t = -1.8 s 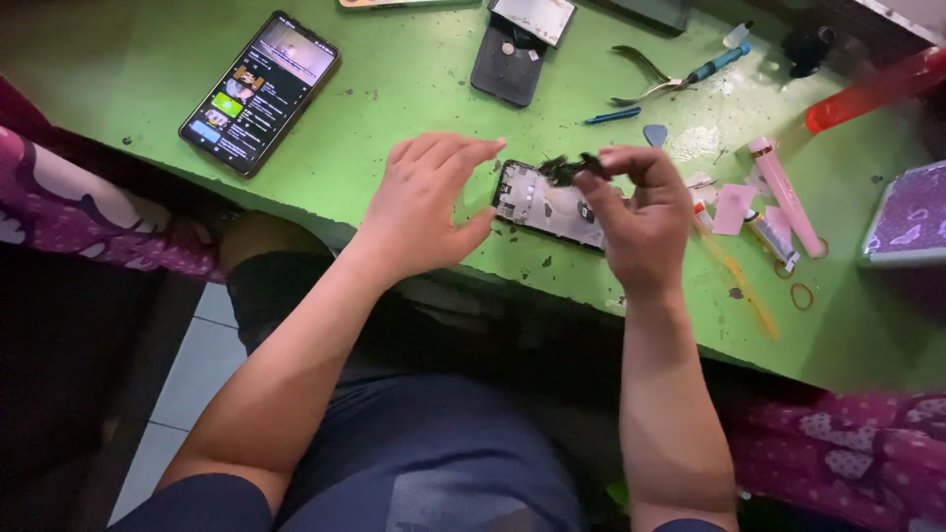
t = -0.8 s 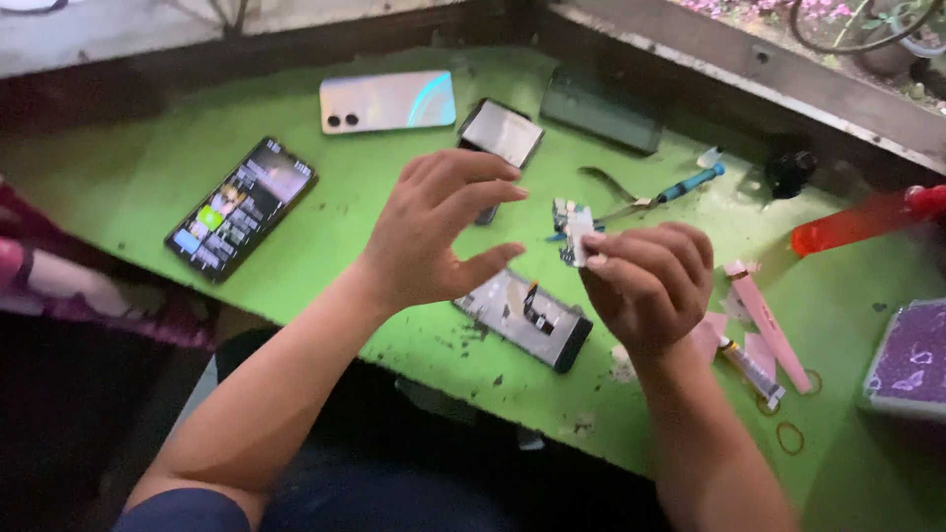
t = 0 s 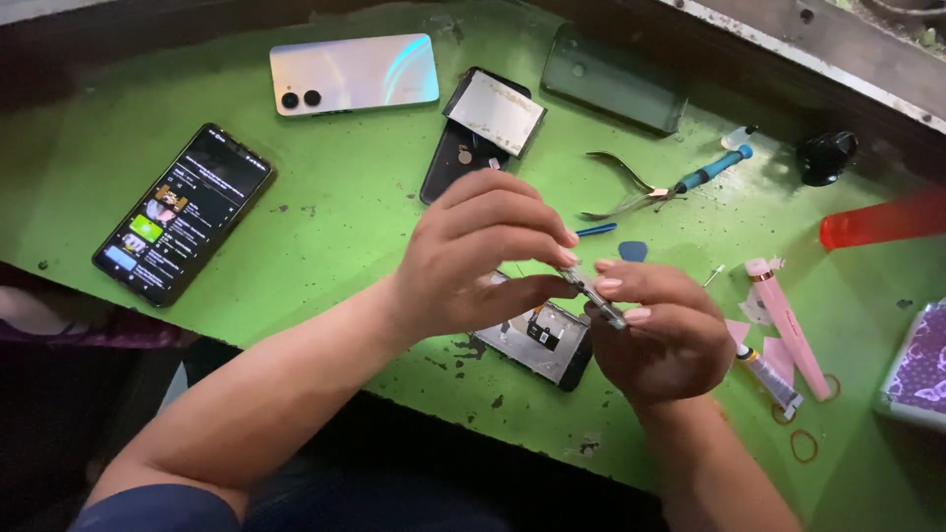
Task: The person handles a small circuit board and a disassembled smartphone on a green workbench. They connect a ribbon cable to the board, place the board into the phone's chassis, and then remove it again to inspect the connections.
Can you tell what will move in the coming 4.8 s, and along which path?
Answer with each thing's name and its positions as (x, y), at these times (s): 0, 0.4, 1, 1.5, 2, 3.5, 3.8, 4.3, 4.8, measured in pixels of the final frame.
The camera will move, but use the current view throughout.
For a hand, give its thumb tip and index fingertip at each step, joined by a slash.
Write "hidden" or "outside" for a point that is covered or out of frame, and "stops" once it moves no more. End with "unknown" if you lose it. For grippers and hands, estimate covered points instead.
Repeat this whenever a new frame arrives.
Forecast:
small circuit board: (594, 296) (599, 304) (589, 300) (585, 296) (585, 290) (590, 280) (584, 276) (578, 284) (570, 281)
left hand: (586, 283)/(573, 265) (584, 290)/(574, 281) (581, 279)/(585, 293) (572, 284)/(582, 286) (575, 279)/(581, 279) (582, 271)/(593, 274) (576, 272)/(577, 280) (578, 268)/(586, 296) (576, 276)/(584, 300)
right hand: (574, 297)/(624, 320) (587, 310)/(650, 327) (573, 293)/(604, 313) (573, 278)/(595, 297) (580, 278)/(598, 292) (591, 261)/(600, 281) (580, 293)/(606, 280) (578, 298)/(573, 280) (579, 302)/(579, 291)

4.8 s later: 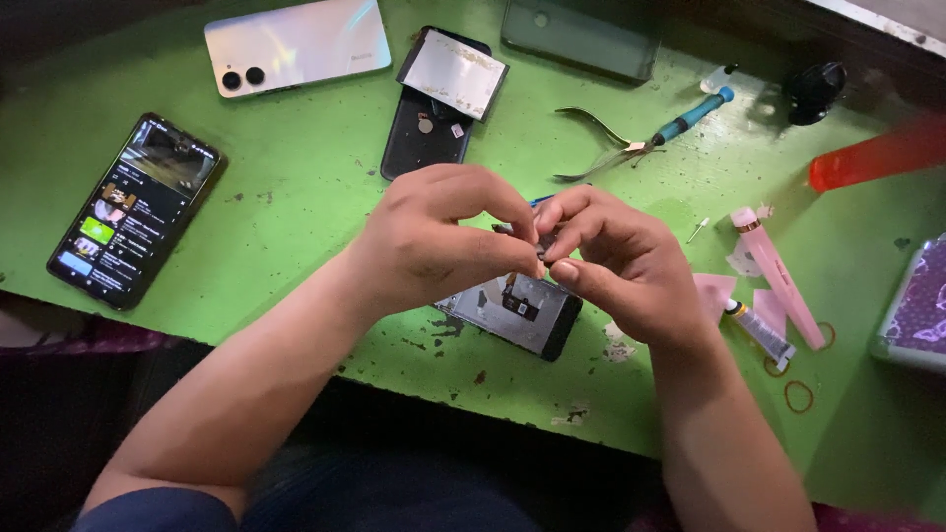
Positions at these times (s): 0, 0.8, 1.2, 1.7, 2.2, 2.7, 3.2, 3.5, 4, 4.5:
small circuit board: (535, 248) (540, 227) (524, 218) (528, 244) (524, 255) (526, 261) (530, 256) (528, 257) (531, 259) (533, 248)
left hand: (538, 243)/(547, 268) (522, 224)/(539, 239) (517, 212)/(526, 202) (529, 229)/(539, 178) (531, 239)/(538, 197) (533, 245)/(541, 203) (532, 241)/(542, 205) (529, 243)/(542, 203) (531, 250)/(543, 210) (533, 251)/(541, 210)
right hand: (548, 270)/(548, 259) (550, 243)/(547, 227) (547, 238)/(534, 221) (551, 240)/(560, 206) (544, 244)/(547, 234) (544, 251)/(555, 243) (543, 250)/(557, 247) (551, 254)/(552, 253) (553, 254)/(549, 256) (555, 246)/(550, 243)

